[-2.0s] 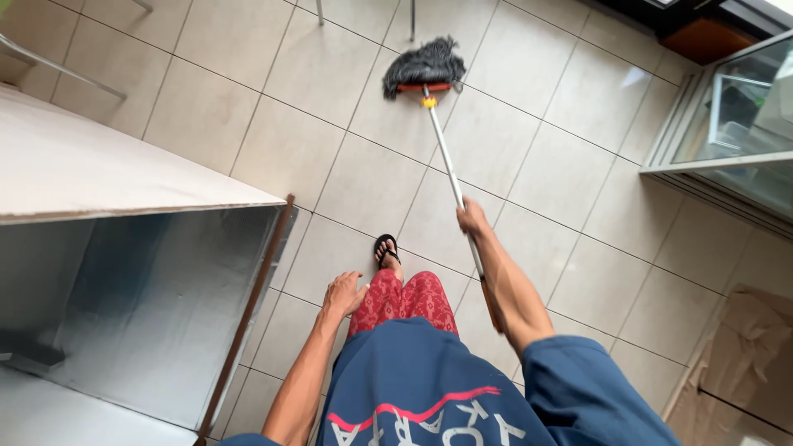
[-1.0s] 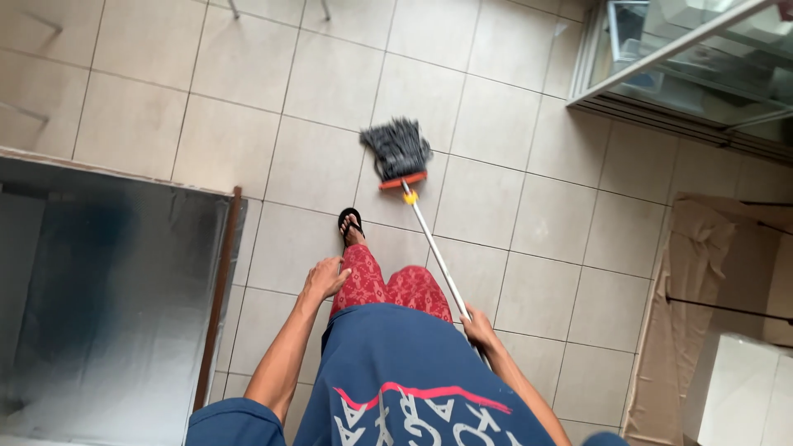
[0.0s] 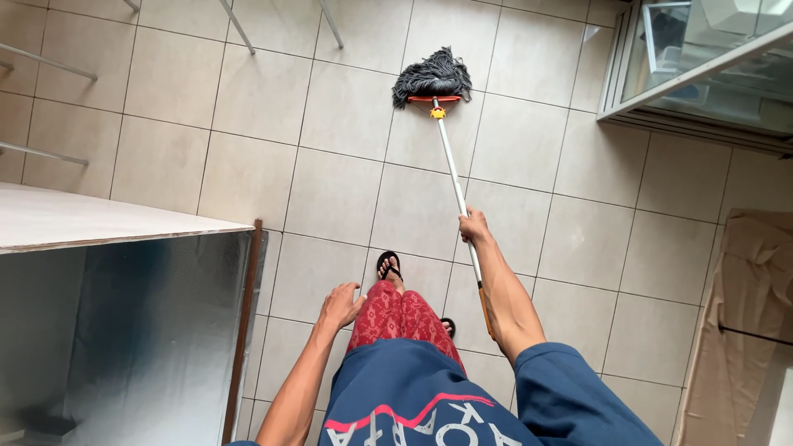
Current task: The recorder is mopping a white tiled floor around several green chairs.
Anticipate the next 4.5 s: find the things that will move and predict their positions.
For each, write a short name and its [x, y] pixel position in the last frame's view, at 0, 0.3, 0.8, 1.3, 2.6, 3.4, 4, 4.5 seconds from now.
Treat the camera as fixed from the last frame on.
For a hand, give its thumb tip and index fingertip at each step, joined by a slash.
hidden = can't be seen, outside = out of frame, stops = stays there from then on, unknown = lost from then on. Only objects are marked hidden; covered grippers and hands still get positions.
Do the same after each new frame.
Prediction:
grey string mop with white handle: [450, 159] [460, 201] [498, 300] [509, 217] [574, 321] [596, 199] [601, 275] [621, 322]
left hand: [364, 295]/[358, 284] [383, 310]/[375, 296] [427, 342]/[417, 327] [439, 316]/[430, 303] [510, 355]/[497, 340] [509, 318]/[500, 305] [540, 360]/[528, 344] [580, 373]/[566, 358]
right hand: [459, 215]/[463, 205] [476, 268]/[476, 257] [523, 394]/[526, 377] [515, 281]/[517, 272] [593, 415]/[595, 392] [598, 251]/[602, 236] [617, 361]/[619, 342] [644, 415]/[641, 394]

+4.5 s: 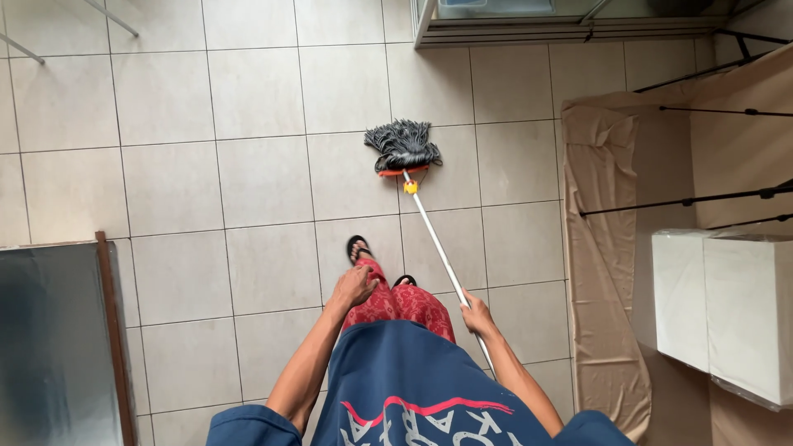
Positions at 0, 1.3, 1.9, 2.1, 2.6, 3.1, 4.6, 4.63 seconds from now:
grey string mop with white handle: [428, 223] [459, 198] [483, 202] [481, 162] [483, 125] [507, 191] [545, 153] [547, 160]
left hand: [378, 279]/[370, 270] [412, 280]/[400, 273] [436, 275]/[426, 269] [434, 262]/[424, 257] [427, 248]/[419, 241] [466, 268]/[455, 261] [499, 257]/[488, 251] [502, 258]/[491, 251]
right hand: [461, 304]/[462, 286] [489, 266]/[488, 250] [509, 274]/[509, 257] [503, 224]/[504, 209] [501, 181]/[503, 169] [541, 266]/[540, 250] [565, 221]/[564, 208] [568, 228]/[568, 215]

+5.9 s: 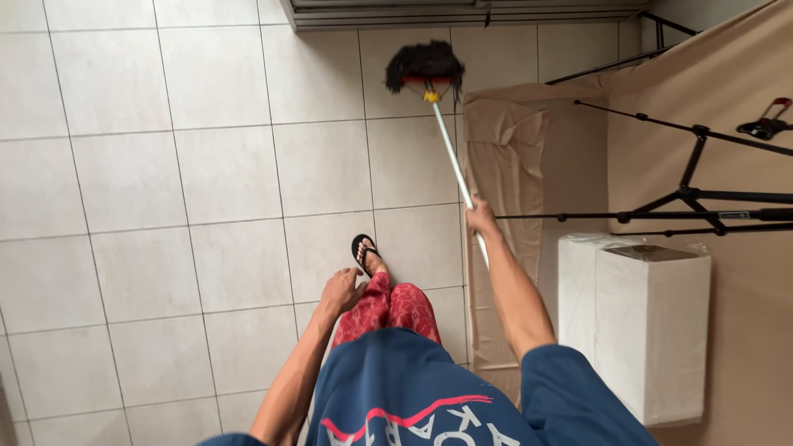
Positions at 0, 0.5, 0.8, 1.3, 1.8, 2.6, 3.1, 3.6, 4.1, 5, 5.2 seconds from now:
grey string mop with white handle: [446, 139] [424, 159] [422, 234] [438, 309] [431, 228] [454, 322] [457, 360] [463, 294] [446, 329] [432, 370] [413, 326]
left hand: [367, 282]/[360, 273] [358, 294]/[351, 286] [378, 314]/[370, 303] [378, 357]/[367, 345] [360, 370]/[351, 358] [389, 409]/[381, 394] [390, 435]/[380, 421] [382, 431]/[374, 417] outside/[372, 435] outside outside
right hand: [467, 209]/[470, 194] [448, 229]/[452, 214] [465, 310]/[464, 291] [490, 402]/[494, 378] [451, 295]/[456, 280] [483, 402]/[485, 382] outside/[493, 435] [488, 358]/[490, 337] [473, 398]/[476, 378] [480, 442]/[479, 422] [458, 388]/[456, 370]

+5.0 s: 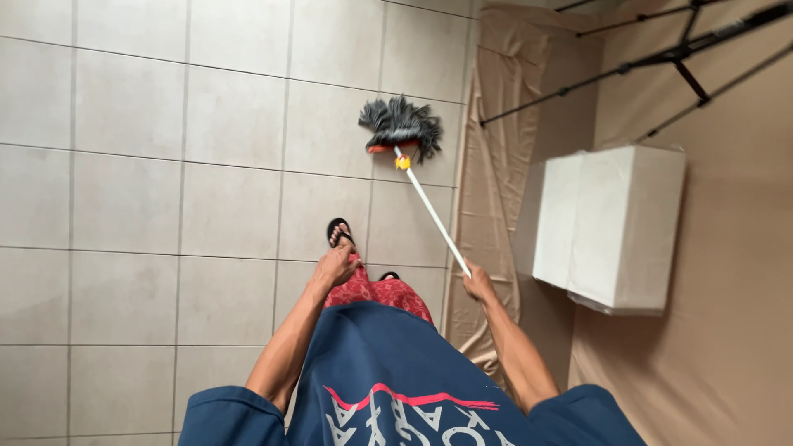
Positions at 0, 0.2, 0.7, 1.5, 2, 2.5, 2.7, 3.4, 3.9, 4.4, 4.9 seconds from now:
grey string mop with white handle: [424, 198] [411, 155] [390, 163] [377, 228] [357, 146] [349, 197] [349, 231] [324, 171] [305, 169] [312, 242] [289, 197]
left hand: [360, 258]/[353, 251] [343, 252]/[336, 246] [327, 255]/[320, 248] [308, 275]/[301, 266] [284, 256]/[279, 252] [283, 265]/[277, 263] [283, 275]/[272, 274] [246, 263]/[242, 259] [216, 254]/[211, 244] [209, 283]/[208, 281] [164, 271]/[171, 277]
right hand: [462, 271]/[463, 255] [447, 222]/[446, 208] [420, 225]/[418, 213] [418, 305]/[420, 286] [384, 209]/[386, 197] [384, 268]/[384, 252] [393, 312]/[393, 292] [355, 229]/[351, 223] [335, 229]/[333, 221] [350, 318]/[349, 300] [325, 264]/[324, 257]

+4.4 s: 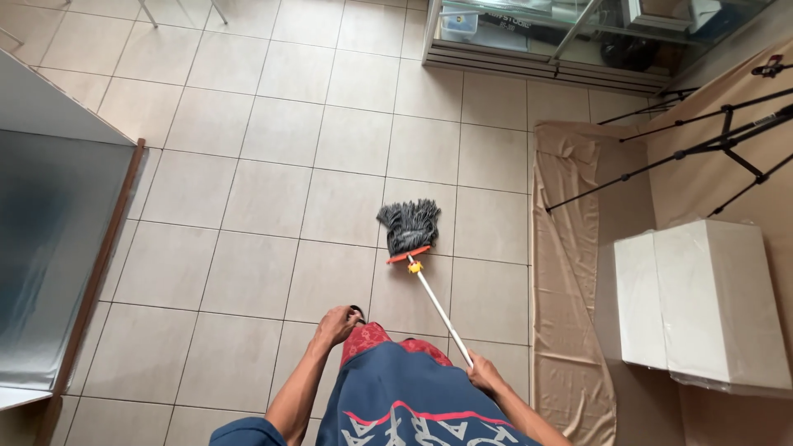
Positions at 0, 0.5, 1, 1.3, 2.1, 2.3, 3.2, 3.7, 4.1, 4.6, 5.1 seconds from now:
grey string mop with white handle: [430, 292] [410, 255] [385, 228] [379, 257] [372, 241] [362, 226] [326, 265] [340, 207] [322, 214] [276, 262] [276, 237]
left hand: [361, 314]/[356, 315] [326, 303]/[325, 312] [288, 287]/[286, 289] [288, 289]/[286, 291] [263, 301]/[263, 301] [243, 289]/[244, 290] [228, 282]/[230, 284] [226, 280]/[229, 281] [220, 275]/[221, 276] [184, 271]/[188, 271] [170, 266]/[175, 268]
right hand: [466, 364]/[463, 347] [441, 312]/[438, 307] [399, 278]/[404, 276] [400, 316]/[402, 309] [384, 287]/[387, 284] [370, 270]/[373, 270] [348, 341]/[353, 323] [350, 254]/[355, 248] [335, 264]/[339, 261] [286, 346]/[294, 338] [291, 302]/[296, 291]

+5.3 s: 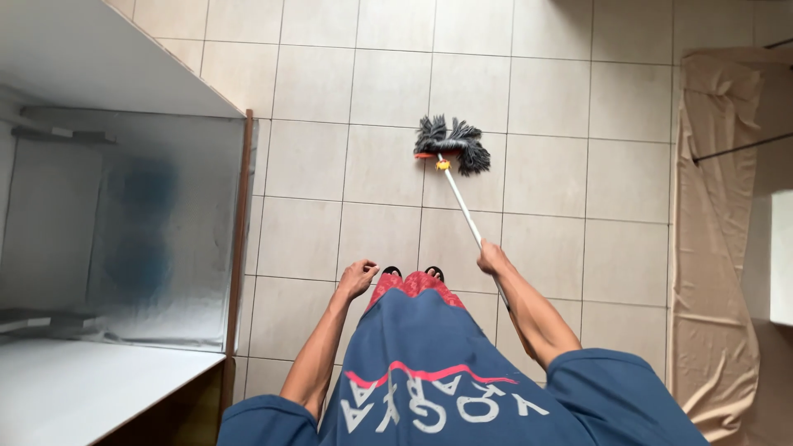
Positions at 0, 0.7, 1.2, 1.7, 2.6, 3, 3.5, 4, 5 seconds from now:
grey string mop with white handle: [458, 196] [439, 210] [412, 244] [414, 180] [367, 232] [356, 233] [360, 169] [344, 193] [328, 173]
left hand: [379, 266]/[376, 265] [356, 262]/[355, 261] [333, 256]/[333, 255] [326, 254]/[325, 255] [284, 261]/[286, 260] [276, 260]/[277, 258] [274, 260]/[276, 261] [264, 251]/[266, 249] [237, 252]/[240, 252]
right hand: [483, 254]/[483, 244] [464, 271]/[464, 260] [444, 328]/[446, 304] [439, 236]/[438, 228] [401, 312]/[401, 291] [392, 308]/[392, 288] [378, 214]/[381, 209] [364, 251]/[367, 246] [347, 226]/[351, 223]

